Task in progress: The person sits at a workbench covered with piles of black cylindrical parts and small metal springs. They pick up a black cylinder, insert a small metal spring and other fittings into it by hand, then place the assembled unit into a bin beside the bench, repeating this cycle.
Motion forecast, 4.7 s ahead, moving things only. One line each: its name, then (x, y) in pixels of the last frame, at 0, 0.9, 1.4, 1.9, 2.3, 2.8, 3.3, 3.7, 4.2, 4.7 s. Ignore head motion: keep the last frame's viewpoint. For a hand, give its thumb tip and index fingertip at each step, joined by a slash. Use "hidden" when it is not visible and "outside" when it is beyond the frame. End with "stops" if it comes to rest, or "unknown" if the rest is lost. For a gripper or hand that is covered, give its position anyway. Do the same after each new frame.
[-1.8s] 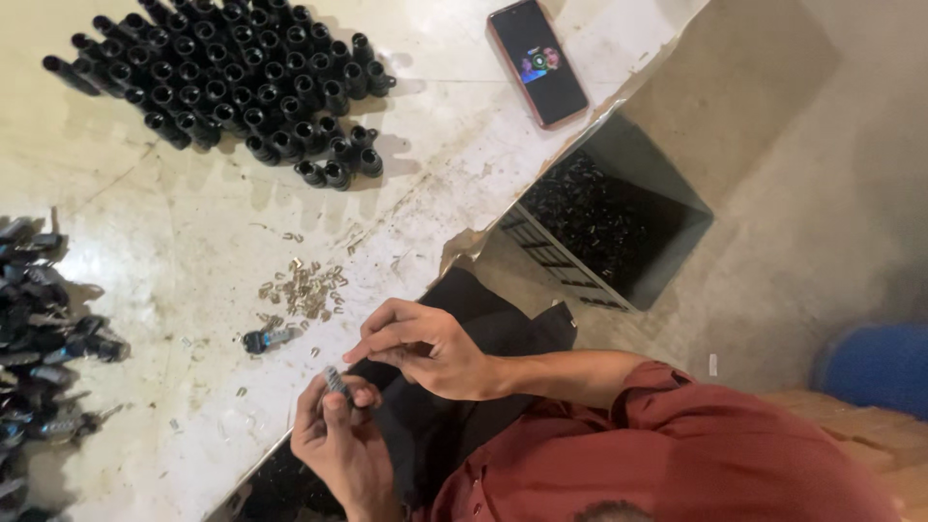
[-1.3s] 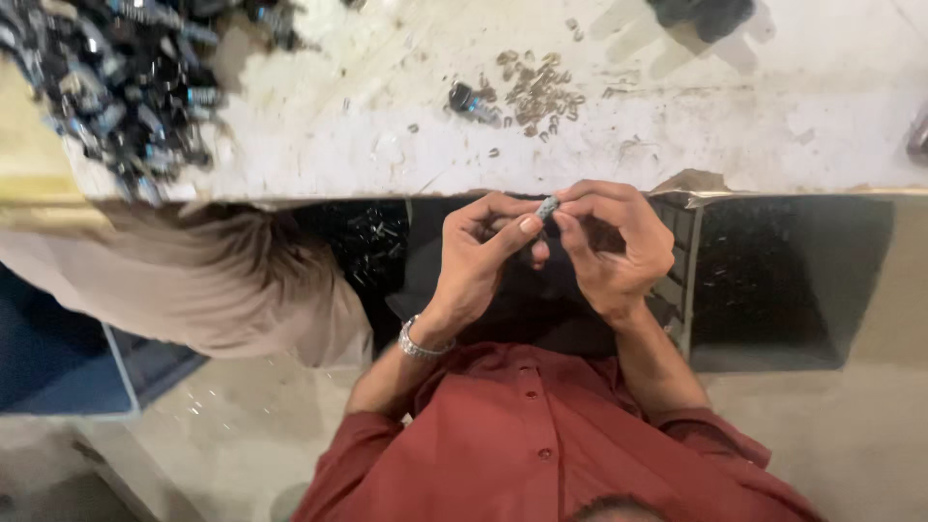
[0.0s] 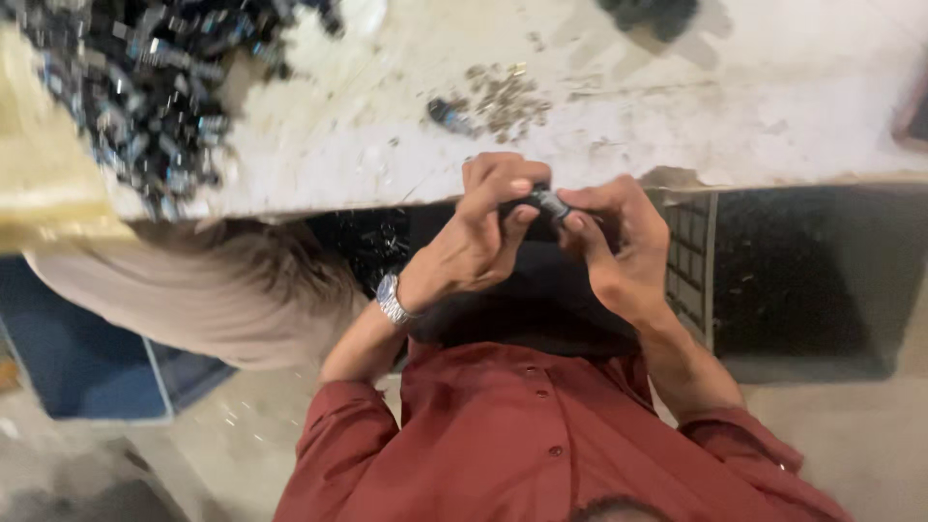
silver and blue lock core with key: (450, 117) (437, 145) (428, 165) (500, 157) (505, 147) (586, 167) (686, 191) (671, 189) (529, 217) hidden
black cylindrical housing: hidden hidden hidden hidden hidden hidden outside outside (508, 210) hidden
left hand: (528, 209)/(521, 189) (433, 107)/(441, 80) (458, 190)/(435, 155) (474, 210)/(452, 180) (453, 211)/(445, 183) (536, 215)/(541, 189) outside outside (510, 217)/(529, 198) (343, 274)/(364, 238)
right hand: (576, 209)/(577, 199) (531, 168)/(558, 124) (549, 129)/(561, 118) (553, 129)/(560, 122) (551, 124)/(558, 115) (595, 161)/(587, 159) (682, 210)/(685, 173) (668, 208)/(684, 162) (546, 248)/(542, 224) (501, 197)/(515, 148)

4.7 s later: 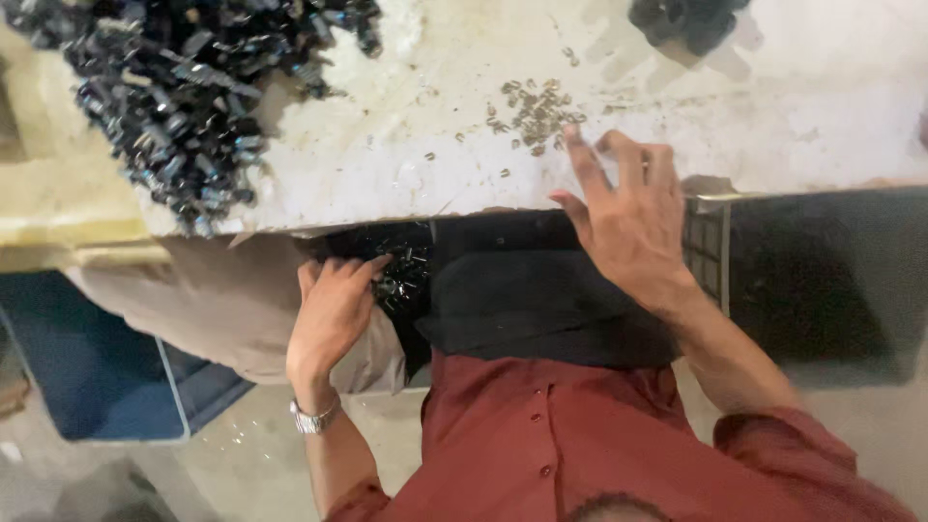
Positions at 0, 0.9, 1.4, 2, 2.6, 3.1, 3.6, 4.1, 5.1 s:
silver and blue lock core with key: hidden (461, 198) (490, 191) (515, 186) (740, 194) (636, 207) (543, 240) hidden hidden
black cylindrical housing: hidden hidden hidden hidden outside (584, 206) (493, 227) (512, 249) hidden
left hand: (385, 286)/(405, 250) (467, 193)/(458, 176) unknown
right hand: (546, 204)/(560, 157) (589, 236)/(594, 217) (553, 249)/(582, 209) (663, 279)/(652, 255) (741, 210)/(746, 167) (652, 222)/(651, 198) (552, 247)/(575, 257) (536, 277)/(562, 283) (620, 232)/(621, 226)

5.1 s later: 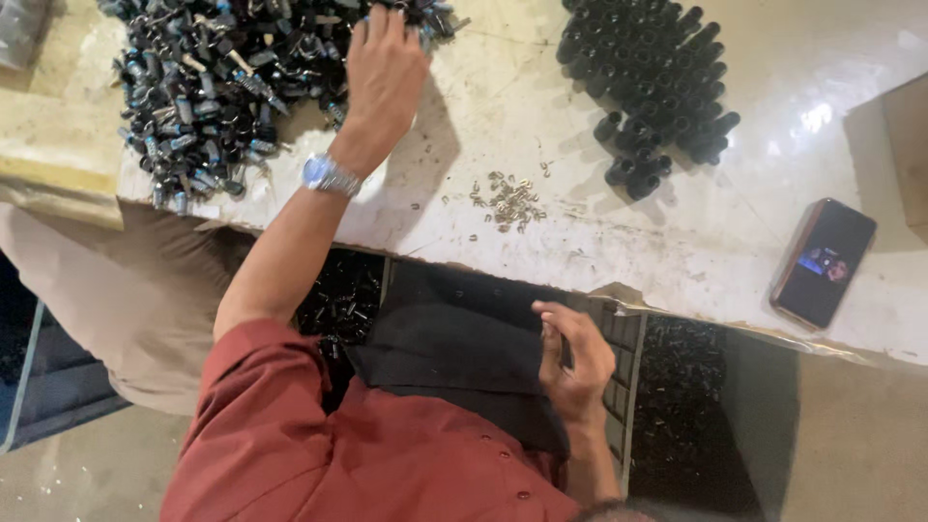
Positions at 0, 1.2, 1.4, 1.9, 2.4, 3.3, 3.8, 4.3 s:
silver and blue lock core with key: hidden (550, 291) (597, 296) (601, 304) (522, 310) hidden hidden hidden
silver and blue lock core with key: hidden hidden hidden hidden hidden hidden (444, 228) (499, 285)
black cylindrical housing: hidden hidden (614, 131) (572, 251) (502, 292) hidden hidden hidden
left hand: (422, 65)/(408, 45) (524, 303)/(536, 286) (578, 225)/(583, 203) (571, 259)/(565, 243) (505, 307)/(530, 283) (406, 161)/(421, 144) (450, 238)/(455, 221) (489, 286)/(505, 274)
right hand: (545, 319)/(547, 313) (562, 294)/(557, 285) (611, 300)/(605, 292) (607, 317)/(609, 302) (531, 331)/(533, 318) (562, 262)/(565, 245) (546, 275)/(545, 270) (524, 288)/(522, 278)

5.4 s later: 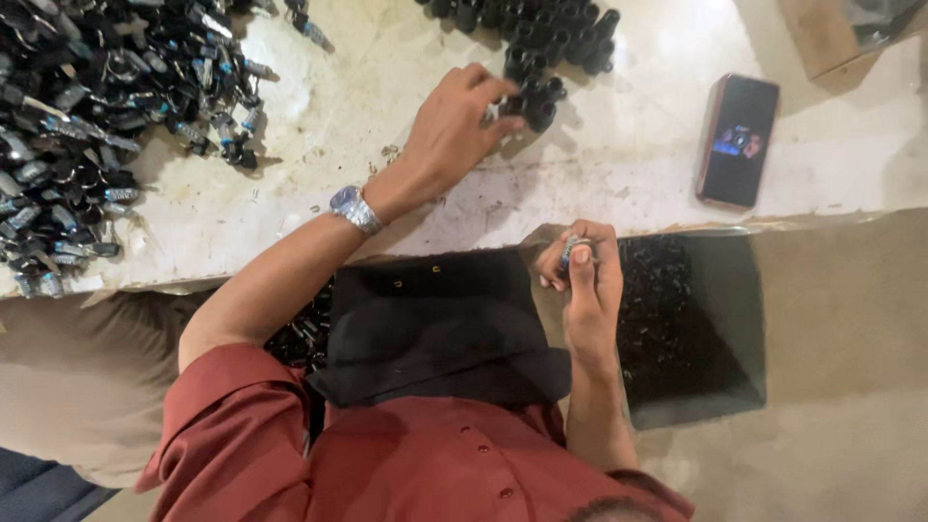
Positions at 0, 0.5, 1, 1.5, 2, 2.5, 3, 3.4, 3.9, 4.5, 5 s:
silver and blue lock core with key: (571, 254) (470, 274) hidden hidden hidden hidden hidden hidden hidden hidden hidden
silver and blue lock core with key: hidden hidden hidden hidden (439, 262) (451, 265) (540, 269) (537, 247) (466, 292) hidden hidden
black cylindrical housing: (510, 106) (450, 269) hidden hidden hidden hidden hidden hidden hidden hidden hidden
black cylindrical housing: hidden hidden hidden hidden hidden hidden hidden (487, 160) (445, 273) hidden hidden
left hand: (518, 124)/(506, 92) (447, 279)/(459, 251) (276, 316)/(286, 291) (273, 129)/(252, 114) (421, 260)/(440, 253) (440, 274)/(445, 268) (500, 83)/(495, 55) (491, 177)/(478, 161) (426, 288)/(451, 262) (259, 192)/(244, 188) (358, 214)/(364, 197)
right hand: (573, 243)/(562, 234) (475, 277)/(477, 265) (426, 266)/(434, 226) (498, 264)/(495, 255) (457, 251)/(462, 242) (463, 263)/(470, 249) (543, 267)/(536, 256) (545, 255)/(544, 241) (438, 313)/(430, 288) (443, 229)/(443, 203) (451, 230)/(456, 222)

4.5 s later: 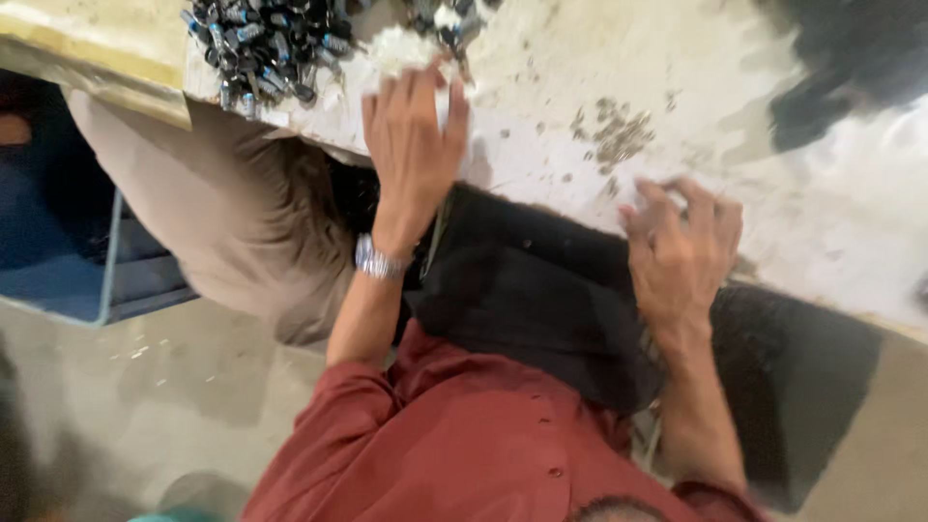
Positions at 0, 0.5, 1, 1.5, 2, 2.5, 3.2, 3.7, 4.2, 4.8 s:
silver and blue lock core with key: hidden (562, 169) (603, 215) (637, 274) (741, 287) (637, 273) hidden hidden hidden hidden
silver and blue lock core with key: outside outside outside outside outside hidden hidden outside (590, 195) (668, 232)
black cylindrical housing: hidden hidden hidden hidden (781, 26) (622, 259) hidden hidden hidden hidden
left hand: (459, 96)/(447, 87) (557, 160)/(569, 146) (587, 221)/(597, 222) (628, 213)/(631, 208) (795, 52)/(781, 17) (610, 269)/(653, 250) (496, 178)/(521, 182) outside (595, 212)/(592, 178) (563, 222)/(578, 200)
right hand: (624, 210)/(643, 183) (642, 216)/(653, 211) (620, 216)/(627, 210) (652, 280)/(655, 265) (740, 308)/(755, 276) (643, 288)/(650, 273) (605, 221)/(630, 180) (688, 217)/(690, 210) (629, 188)/(651, 180) (604, 201)/(601, 180)

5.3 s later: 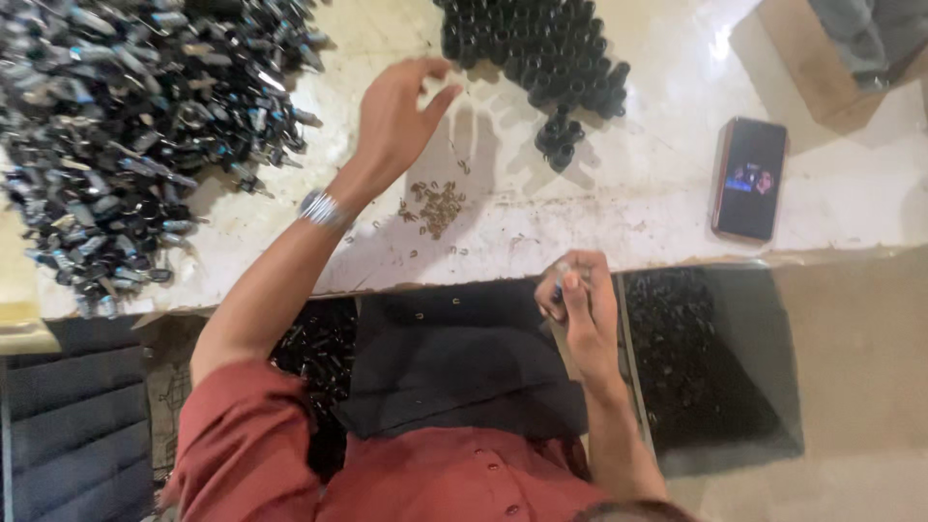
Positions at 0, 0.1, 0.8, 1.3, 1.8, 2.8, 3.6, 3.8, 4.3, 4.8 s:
silver and blue lock core with key: (563, 287) (569, 283) (489, 284) hidden hidden hidden hidden hidden hidden hidden
silver and blue lock core with key: hidden hidden hidden hidden hidden (418, 261) (481, 287) (519, 290) (534, 295) (604, 273)
black cylindrical housing: (454, 46) (459, 49) (454, 267) hidden hidden hidden hidden hidden hidden hidden
left hand: (458, 95)/(442, 85) (468, 69)/(447, 50) (456, 271)/(468, 253) (434, 317)/(441, 308) (287, 383)/(299, 344) (410, 280)/(399, 252) (456, 294)/(477, 276) (495, 302)/(522, 282) (540, 333)/(561, 286) (449, 40)/(427, 13)
right hand: (567, 280)/(560, 269) (575, 294)/(568, 277) (495, 294)/(492, 280) (452, 351)/(451, 318) (452, 286)/(450, 259) (453, 267)/(457, 268) (498, 294)/(502, 285) (527, 299)/(536, 296) (553, 295)/(539, 284) (605, 284)/(600, 263)

